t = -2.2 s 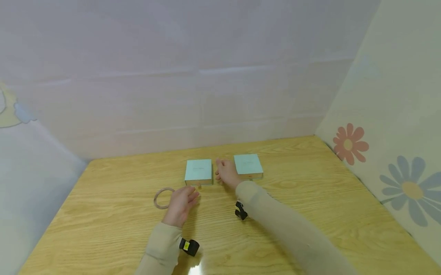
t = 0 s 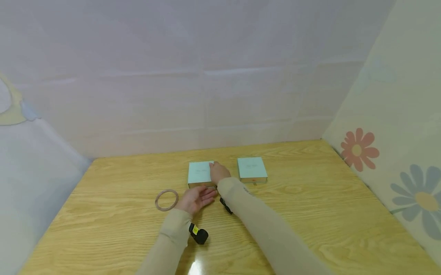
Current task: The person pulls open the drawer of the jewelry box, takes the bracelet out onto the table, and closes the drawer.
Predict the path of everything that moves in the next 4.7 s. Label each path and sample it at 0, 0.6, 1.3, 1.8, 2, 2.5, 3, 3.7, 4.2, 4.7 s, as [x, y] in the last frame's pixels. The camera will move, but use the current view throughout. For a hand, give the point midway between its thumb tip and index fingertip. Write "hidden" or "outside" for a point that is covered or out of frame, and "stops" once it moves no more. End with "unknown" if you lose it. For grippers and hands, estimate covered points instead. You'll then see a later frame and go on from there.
left hand: [212, 187] [211, 186] [210, 190] [210, 192] [210, 193] [210, 194] [209, 196] [210, 198] [210, 200] [210, 202]

